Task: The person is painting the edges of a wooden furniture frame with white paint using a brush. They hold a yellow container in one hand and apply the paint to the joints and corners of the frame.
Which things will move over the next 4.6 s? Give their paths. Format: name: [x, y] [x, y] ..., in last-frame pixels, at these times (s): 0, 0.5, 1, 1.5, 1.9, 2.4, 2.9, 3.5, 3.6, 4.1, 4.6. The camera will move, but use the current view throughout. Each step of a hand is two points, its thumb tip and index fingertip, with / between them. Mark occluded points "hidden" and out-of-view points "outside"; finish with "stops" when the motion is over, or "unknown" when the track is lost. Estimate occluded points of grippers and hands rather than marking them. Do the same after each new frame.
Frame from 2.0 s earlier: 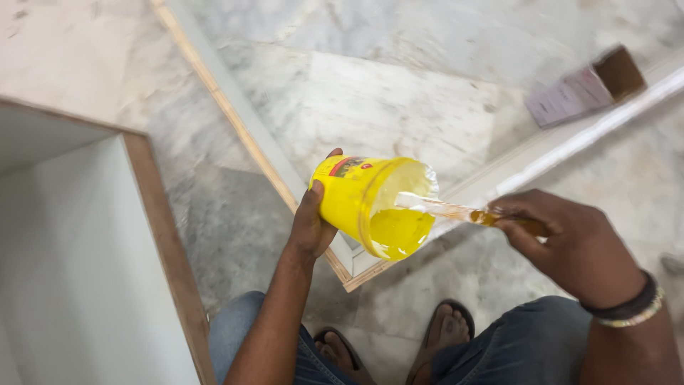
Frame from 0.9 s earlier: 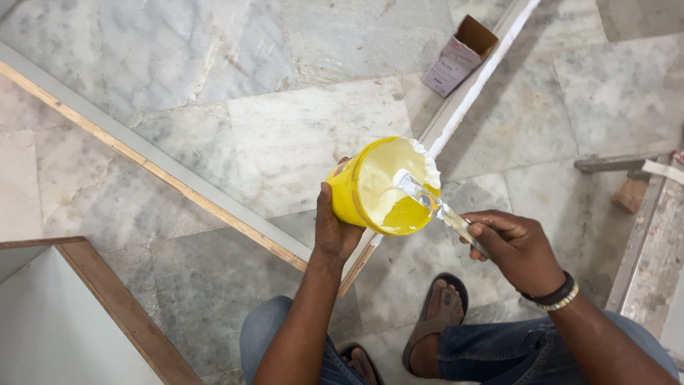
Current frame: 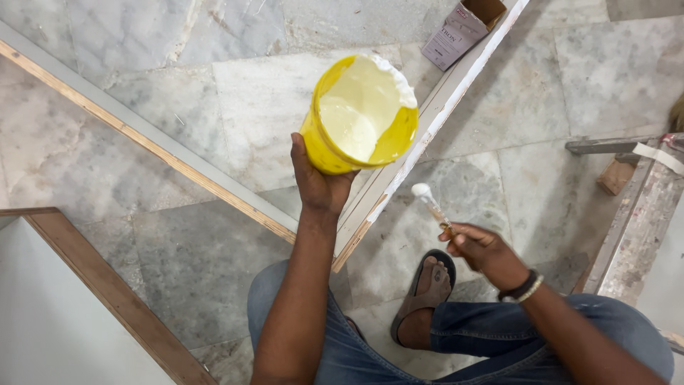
yellow plastic container: [359, 115] [367, 115] [365, 110] [358, 103] [358, 105] [349, 103] [337, 100] [341, 101] [342, 101] [337, 95] [335, 96]
small paint brush: [438, 213] [408, 220] [403, 239] [397, 251] [389, 265] [393, 257] [389, 250] [419, 214] [422, 199] [386, 242] [396, 200]
left hand: [290, 135]/[328, 109] [295, 137]/[323, 104] [289, 138]/[320, 102] [280, 132]/[318, 100] [280, 133]/[319, 102] [273, 131]/[314, 97] [270, 131]/[309, 96] [277, 130]/[314, 99] stops
right hand: [458, 238]/[445, 232] [426, 240]/[417, 231] [416, 255]/[411, 242] [410, 267]/[407, 250] [405, 279]/[403, 262] [408, 275]/[406, 257] [408, 265]/[405, 248] [428, 237]/[430, 221] [431, 222]/[431, 207] [392, 257]/[394, 239] [420, 214]/[414, 199]

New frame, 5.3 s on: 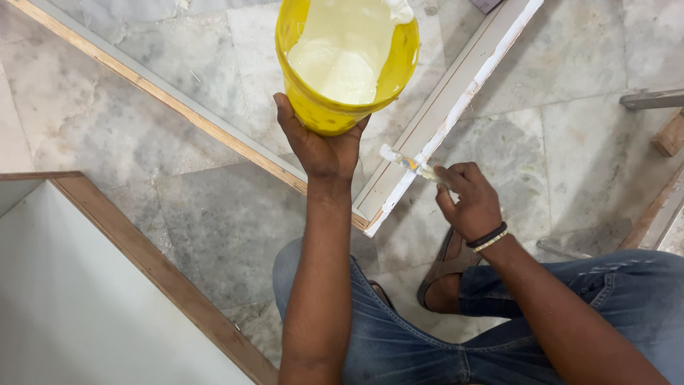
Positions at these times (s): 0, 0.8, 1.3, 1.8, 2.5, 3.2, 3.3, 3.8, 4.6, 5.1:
yellow plastic container: [344, 62] [335, 62] [331, 65] [319, 61] [322, 64] [302, 64] [296, 61] [329, 121] hidden hidden
small paint brush: [419, 168] [414, 229] [424, 173] [403, 245] [399, 235] [409, 240] [421, 250] [508, 101] hidden hidden
left hand: [274, 100]/[315, 58] [270, 101]/[309, 59] [265, 104]/[303, 64] [259, 102]/[295, 58] [262, 101]/[297, 59] [251, 105]/[279, 63] [250, 107]/[275, 66] [295, 95]/[326, 63] unknown
right hand: [443, 185]/[440, 165] [420, 250]/[424, 233] [438, 196]/[438, 176] [415, 256]/[412, 241] [405, 252]/[405, 237] [440, 254]/[418, 229] [451, 253]/[423, 239] [562, 138]/[519, 115] unknown

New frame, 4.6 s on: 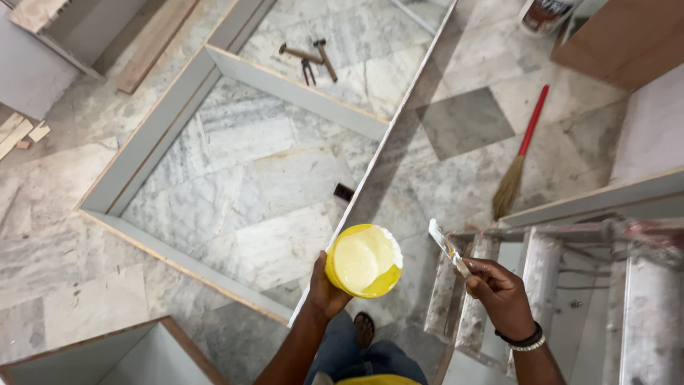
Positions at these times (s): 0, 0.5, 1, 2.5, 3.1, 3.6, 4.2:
yellow plastic container: [363, 261] [373, 155] outside outside outside outside outside
small paint brush: [454, 256] [467, 137] [491, 4] outside outside outside outside
left hand: [319, 252]/[355, 244] [339, 153]/[369, 150] outside outside outside outside outside
right hand: [471, 279]/[466, 263] [483, 142]/[469, 144] [495, 22]/[497, 12] outside outside outside outside

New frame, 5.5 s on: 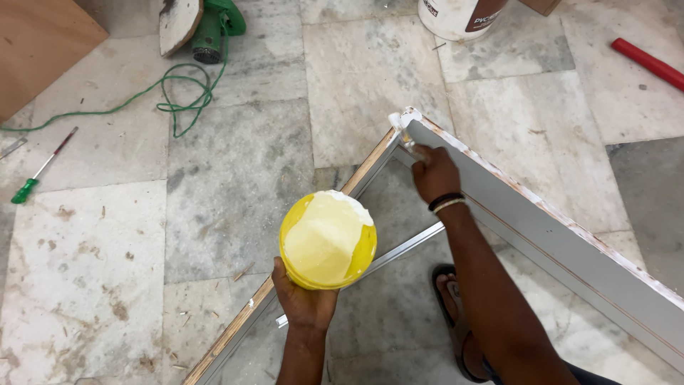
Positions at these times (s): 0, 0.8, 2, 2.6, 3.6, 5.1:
yellow plastic container: [327, 240] [344, 229] [429, 235] [339, 264] [312, 305] [305, 311]
small paint brush: [407, 140] [407, 154] [457, 262] [390, 289] [350, 296] [393, 192]
left hand: [275, 257]/[306, 227] [287, 249]/[319, 218] [361, 238]/[394, 198] [273, 297]/[312, 247] [266, 348]/[295, 297] [278, 354]/[288, 304]
right hand: [418, 164]/[416, 146] [418, 176]/[415, 159] [488, 274]/[462, 256] [425, 308]/[407, 285] [381, 311]/[370, 313] [403, 213]/[397, 203]

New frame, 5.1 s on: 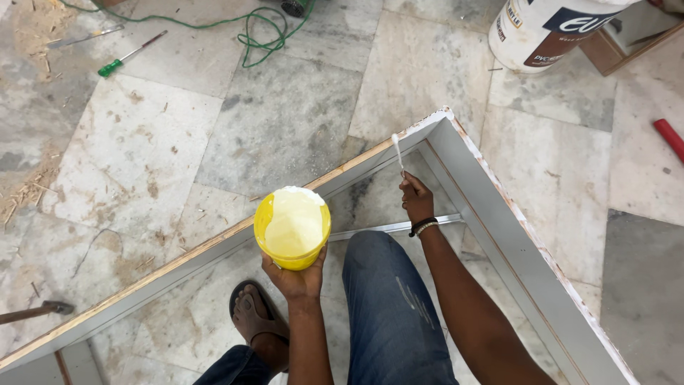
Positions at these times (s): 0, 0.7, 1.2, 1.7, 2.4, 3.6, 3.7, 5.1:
yellow plastic container: [292, 228] [321, 239] [335, 231] [330, 236] [328, 237] [321, 252] [318, 257] [233, 272]
small paint brush: [401, 163] [377, 209] [401, 192] [429, 174] [447, 166] [408, 173] [371, 189] [353, 192]
left hand: [261, 251]/[280, 219] [280, 263]/[302, 240] [296, 264]/[319, 236] [293, 262]/[317, 230] [294, 261]/[315, 232] [286, 277]/[306, 247] [283, 283]/[302, 252] [165, 325]/[210, 273]
right hand: [404, 184]/[401, 174] [396, 227]/[398, 216] [390, 228]/[386, 222] [437, 191]/[436, 177] [454, 187]/[454, 172] [413, 197]/[413, 181] [385, 211]/[382, 193] [356, 217]/[356, 200]

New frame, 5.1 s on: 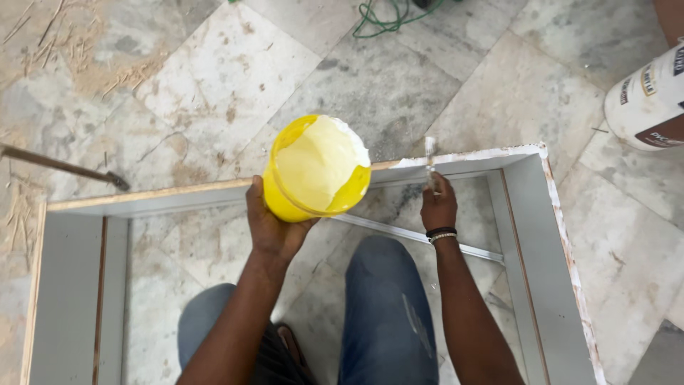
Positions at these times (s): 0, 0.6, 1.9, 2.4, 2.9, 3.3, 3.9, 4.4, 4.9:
yellow plastic container: [316, 169] [332, 139] [352, 114] [348, 111] [334, 108] [307, 103] [312, 106] [301, 108] [251, 112]
small paint brush: [431, 165] [406, 181] [446, 166] [393, 176] [420, 158] [368, 160] [350, 160] [366, 175] [312, 162]
left hand: [251, 180]/[296, 161] [273, 133]/[317, 125] [304, 117]/[339, 110] [298, 115]/[334, 106] [285, 114]/[322, 105] [257, 108]/[295, 99] [264, 114]/[302, 102] [257, 118]/[292, 104] [201, 125]/[240, 107]
right hand: [421, 188]/[429, 174] [408, 205]/[413, 185] [436, 188]/[446, 177] [386, 202]/[395, 188] [414, 182]/[423, 169] [361, 187]/[370, 171] [351, 181]/[359, 165] [356, 206]/[366, 191] [305, 186]/[315, 169]

